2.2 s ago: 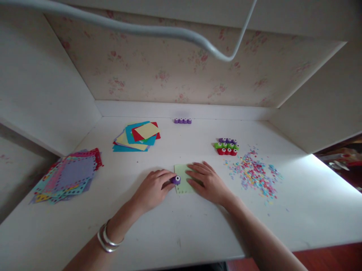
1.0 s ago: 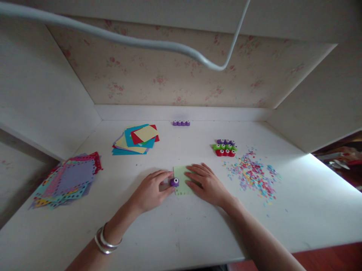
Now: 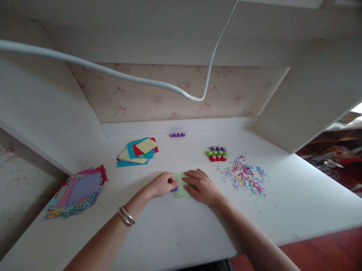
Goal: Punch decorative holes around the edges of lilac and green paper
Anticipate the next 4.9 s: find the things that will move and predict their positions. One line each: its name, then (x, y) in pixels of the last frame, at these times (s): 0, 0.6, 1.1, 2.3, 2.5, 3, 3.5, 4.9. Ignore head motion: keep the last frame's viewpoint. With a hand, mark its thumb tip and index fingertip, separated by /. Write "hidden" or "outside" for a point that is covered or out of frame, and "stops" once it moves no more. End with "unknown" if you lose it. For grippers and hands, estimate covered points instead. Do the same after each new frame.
light green paper sheet: (182, 185) (182, 185) (182, 185) (182, 185) (182, 185) (182, 185) (182, 185) (186, 178)
purple craft punch: (174, 187) (164, 182) (170, 187) (216, 152) (221, 148) stops
purple craft punch: (183, 135) (183, 135) (183, 135) (183, 135) (183, 135) (183, 135) (184, 136) (169, 183)
left hand: (177, 183)/(174, 188) (163, 185)/(166, 178) (168, 189)/(169, 178) (169, 192)/(179, 184) (170, 191)/(180, 183) (172, 191)/(180, 184) (171, 192)/(178, 188) (169, 185)/(170, 178)
right hand: (186, 187)/(182, 181) (187, 186)/(182, 179) (173, 190)/(167, 182) (204, 145)/(205, 145) (191, 153)/(189, 152) (181, 142)/(181, 137) (181, 137)/(182, 135) (193, 175)/(190, 171)

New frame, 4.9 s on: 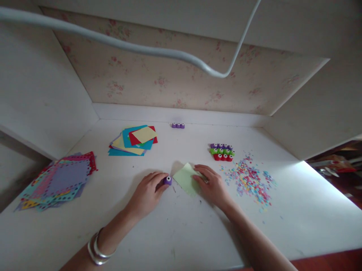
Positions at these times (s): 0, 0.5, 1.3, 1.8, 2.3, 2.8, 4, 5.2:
light green paper sheet: (188, 178) (187, 181) (184, 181) (184, 185) (180, 187) stops
purple craft punch: (167, 181) (167, 179) (168, 181) (170, 183) (170, 185) (171, 185) (172, 186) (158, 179)
left hand: (167, 184)/(169, 176) (166, 182)/(168, 175) (168, 186)/(169, 178) (171, 188)/(174, 179) (170, 188)/(174, 181) (170, 189)/(174, 181) (173, 179)/(175, 181) (157, 184)/(162, 175)
right hand: (195, 175)/(193, 170) (194, 175)/(192, 171) (191, 175)/(189, 172) (192, 179)/(187, 176) (187, 187)/(181, 180) (187, 187)/(181, 180) unknown

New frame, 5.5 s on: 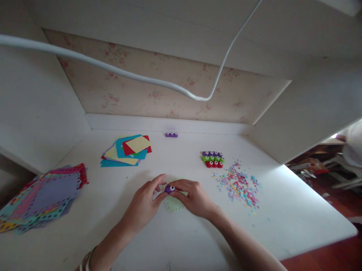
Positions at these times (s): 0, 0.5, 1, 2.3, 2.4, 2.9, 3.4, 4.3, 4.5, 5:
light green paper sheet: (175, 202) (175, 202) (175, 202) (175, 202) (177, 195) (182, 190) (181, 194) stops
purple craft punch: (170, 189) (219, 147) hidden (218, 151) stops
purple craft punch: (176, 135) (176, 135) (176, 135) (162, 184) (162, 183) (163, 188) stops
left hand: (164, 192)/(165, 176) (159, 194)/(164, 186) (157, 192)/(163, 189) (159, 189)/(161, 179) (159, 188)/(162, 180) (162, 191)/(163, 183) stops
right hand: (173, 193)/(166, 187) (217, 145)/(219, 145) (211, 142)/(213, 143) (176, 191)/(174, 174) (181, 193)/(178, 181) (184, 188)/(185, 176) (183, 189)/(183, 180) stops

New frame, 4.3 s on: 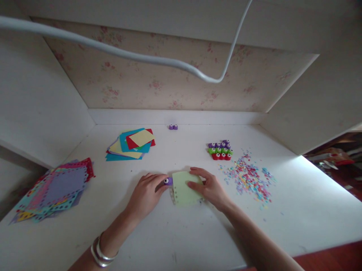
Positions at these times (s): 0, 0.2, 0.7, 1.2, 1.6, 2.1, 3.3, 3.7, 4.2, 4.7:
light green paper sheet: (186, 187) (186, 188) (185, 188) (185, 190) (180, 191) stops
purple craft punch: (169, 181) (168, 181) (168, 182) (169, 183) (170, 184) (169, 184) (171, 186) (159, 181) (166, 187) (221, 135)
left hand: (167, 186)/(169, 178) (167, 186)/(169, 178) (167, 186)/(169, 178) (170, 188)/(171, 177) (168, 189)/(172, 180) (169, 189)/(173, 180) (172, 180)/(170, 184) (160, 177)/(162, 179) (163, 189)/(165, 172) (164, 189)/(166, 178)
right hand: (189, 182)/(189, 173) (189, 183)/(188, 173) (188, 183)/(188, 174) (186, 185)/(186, 175) (186, 192)/(178, 182) (184, 192)/(177, 183) (184, 193)/(178, 184) (184, 193)/(179, 184) (170, 191)/(161, 182) (220, 134)/(220, 134)

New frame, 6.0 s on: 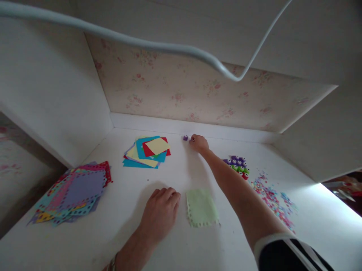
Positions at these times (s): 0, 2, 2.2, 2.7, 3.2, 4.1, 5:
purple craft punch: (192, 139) (184, 195) (185, 194) (185, 195) (186, 196) (185, 195) (186, 199)
left hand: (176, 198)/(179, 201) (181, 198)/(185, 190) (182, 199)/(185, 191) (182, 199)/(185, 191) (183, 199)/(187, 192) (181, 198)/(186, 192) (185, 202)/(189, 193)

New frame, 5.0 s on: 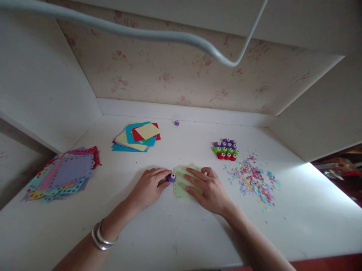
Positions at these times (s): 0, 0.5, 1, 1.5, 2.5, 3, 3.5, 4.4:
light green paper sheet: (187, 183) (183, 189) stops
purple craft punch: (171, 178) (171, 176) (170, 177) (170, 177) (171, 177) (172, 179) (170, 181) (185, 181)
left hand: (170, 181)/(174, 173) (169, 180)/(173, 173) (168, 180)/(174, 172) (166, 180)/(174, 172) (170, 171)/(173, 172) (173, 173)/(169, 179) (172, 174)/(170, 178) (179, 184)/(181, 170)

